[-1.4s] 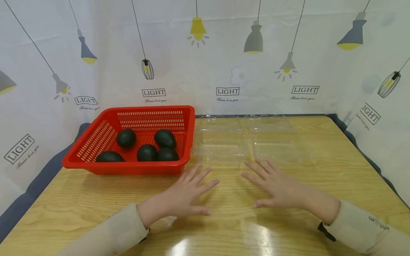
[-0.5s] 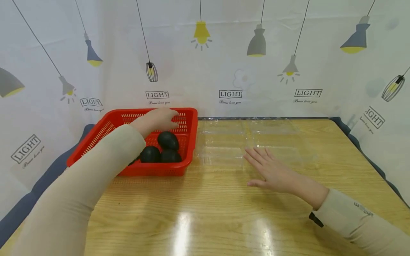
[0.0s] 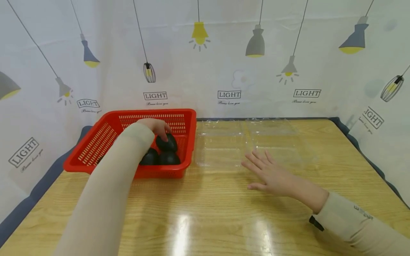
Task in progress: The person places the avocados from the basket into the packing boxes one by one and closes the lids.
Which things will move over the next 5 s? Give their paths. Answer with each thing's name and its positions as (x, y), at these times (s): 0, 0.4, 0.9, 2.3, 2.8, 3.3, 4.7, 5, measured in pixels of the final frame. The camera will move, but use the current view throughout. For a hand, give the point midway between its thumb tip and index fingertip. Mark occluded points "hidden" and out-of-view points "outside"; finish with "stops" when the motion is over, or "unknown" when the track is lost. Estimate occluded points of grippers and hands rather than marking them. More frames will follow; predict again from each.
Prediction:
dark avocado: (167, 143) (168, 143) (169, 142) (229, 137) (235, 149) (235, 153) stops
left hand: (173, 137) (172, 141) (171, 137) (228, 139) (236, 148) (236, 151) unknown

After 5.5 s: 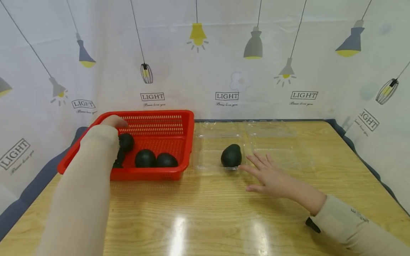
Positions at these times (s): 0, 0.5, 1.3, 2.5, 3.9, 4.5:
dark avocado: (126, 143) (126, 144) (127, 146) (201, 120) hidden hidden

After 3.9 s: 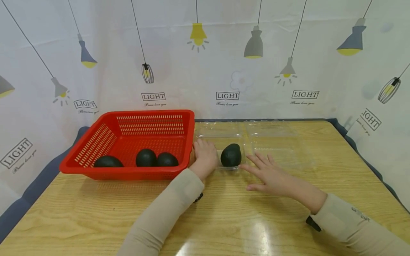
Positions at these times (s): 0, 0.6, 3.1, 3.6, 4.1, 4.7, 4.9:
dark avocado: (146, 158) (146, 158) hidden (148, 151) (159, 133) (205, 125) (215, 132)

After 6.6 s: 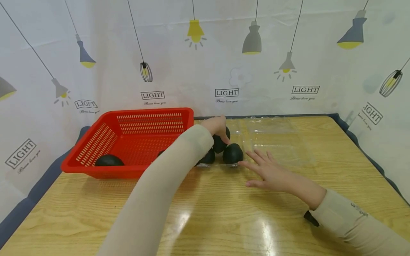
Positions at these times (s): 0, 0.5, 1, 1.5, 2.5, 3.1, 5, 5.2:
left hand: (226, 130) (222, 134) (222, 135) (223, 137) (217, 142) (215, 143) (208, 159) (207, 159)

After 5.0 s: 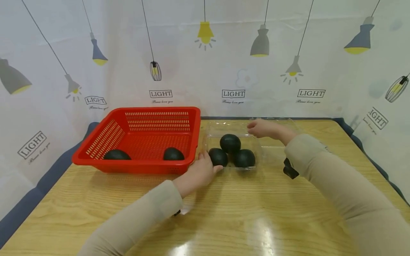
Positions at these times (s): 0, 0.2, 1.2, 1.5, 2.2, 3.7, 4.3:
left hand: (214, 157) (213, 158) (214, 154) (214, 153) (211, 154) (210, 149) (214, 153)
right hand: (245, 129) (247, 133) (252, 123) (252, 111) (251, 134) (238, 144) (243, 149)

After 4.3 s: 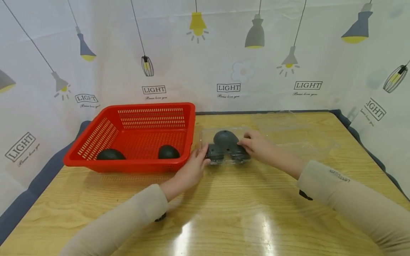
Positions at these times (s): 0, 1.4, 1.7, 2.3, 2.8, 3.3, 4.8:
clear plastic clamshell box: (227, 147) (227, 147) (227, 146) (227, 147) (225, 142) (222, 127) (222, 119)
left hand: (210, 149) (206, 162) (206, 162) (206, 159) (206, 163) (210, 160) (213, 160)
right hand: (239, 145) (253, 150) (253, 150) (246, 146) (229, 150) (225, 133) (291, 112)

